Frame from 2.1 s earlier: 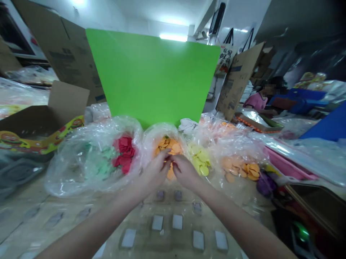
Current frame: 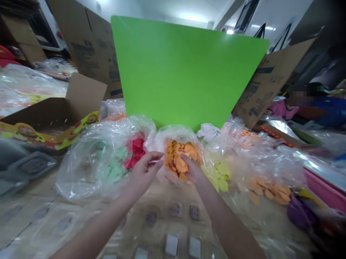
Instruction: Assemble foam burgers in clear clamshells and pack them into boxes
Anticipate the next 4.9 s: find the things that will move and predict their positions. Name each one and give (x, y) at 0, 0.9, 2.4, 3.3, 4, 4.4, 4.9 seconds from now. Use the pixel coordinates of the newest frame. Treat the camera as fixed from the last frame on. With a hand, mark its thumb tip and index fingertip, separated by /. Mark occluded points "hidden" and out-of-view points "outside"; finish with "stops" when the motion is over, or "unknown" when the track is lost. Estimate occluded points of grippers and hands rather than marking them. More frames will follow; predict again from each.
handful of orange foam buns: (181, 163) outside outside outside outside outside outside
left hand: (162, 159)/(164, 154) outside outside outside outside outside outside
right hand: (183, 156)/(179, 152) outside outside outside outside outside outside

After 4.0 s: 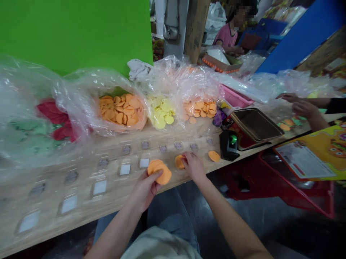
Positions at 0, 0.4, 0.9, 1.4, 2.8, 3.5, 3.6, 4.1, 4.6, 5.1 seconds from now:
handful of orange foam buns: (159, 171) (160, 169) (135, 174) (141, 176) (112, 176) hidden hidden hidden hidden (88, 152)
left hand: (163, 172)/(160, 165) (160, 168)/(162, 164) (136, 174)/(136, 169) (137, 174)/(139, 171) (111, 188)/(117, 176) (113, 181)/(118, 172) (112, 180)/(118, 172) (106, 181)/(113, 175) (101, 175)/(108, 168) (85, 151)/(99, 147)
right hand: (182, 159)/(181, 158) (179, 164)/(177, 159) (163, 164)/(163, 161) (151, 167)/(148, 172) (123, 172)/(122, 172) (124, 112)/(125, 106) (125, 110)/(126, 105) (125, 103)/(126, 103) (120, 96)/(123, 99) (122, 116)/(121, 110)

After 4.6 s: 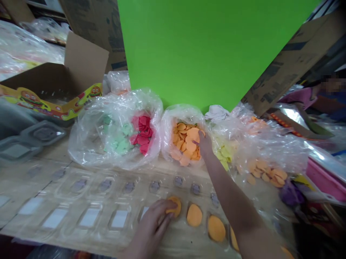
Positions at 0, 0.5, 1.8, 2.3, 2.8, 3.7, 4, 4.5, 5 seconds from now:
handful of orange foam buns: hidden (166, 179) (136, 229) (84, 256) (86, 254) outside outside outside hidden
orange foam bun: hidden hidden (165, 212) (145, 220) (147, 218) stops
orange foam bun: hidden hidden hidden hidden (115, 241) hidden hidden (121, 220) (121, 220)
orange foam bun: hidden hidden hidden hidden hidden (65, 247) (64, 239) (62, 234) hidden
left hand: (173, 215)/(178, 207) (167, 177)/(173, 175) (145, 231)/(147, 214) outside/(101, 238) (90, 258)/(101, 238) outside/(60, 247) outside/(26, 258) outside outside
right hand: (200, 132)/(197, 132) (190, 147)/(191, 141) (170, 212)/(168, 202) (145, 220)/(142, 214) (113, 243)/(120, 236) (82, 231)/(89, 233) (82, 220)/(82, 216) outside/(67, 243) (48, 221)/(44, 217)

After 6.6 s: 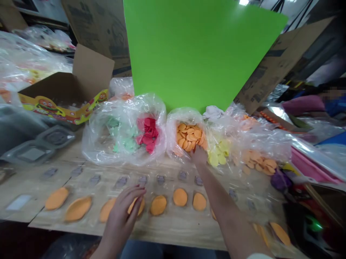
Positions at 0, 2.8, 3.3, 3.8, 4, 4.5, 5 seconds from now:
left hand: (141, 201)/(147, 194) (150, 122)/(139, 122) (160, 147)/(155, 144) (158, 139)/(156, 135) (186, 142)/(186, 137) (214, 138)/(215, 137) (211, 138)/(214, 135)

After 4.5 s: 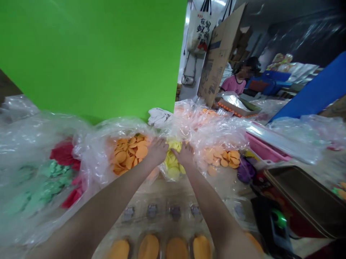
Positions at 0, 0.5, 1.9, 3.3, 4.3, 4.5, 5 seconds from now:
handful of yellow foam slices: hidden hidden (194, 255) outside outside outside outside
yellow foam slice: hidden hidden hidden hidden hidden outside (204, 253)
left hand: (166, 149)/(169, 146) (161, 150)/(165, 145) (192, 218)/(210, 235) outside/(225, 253) outside outside outside

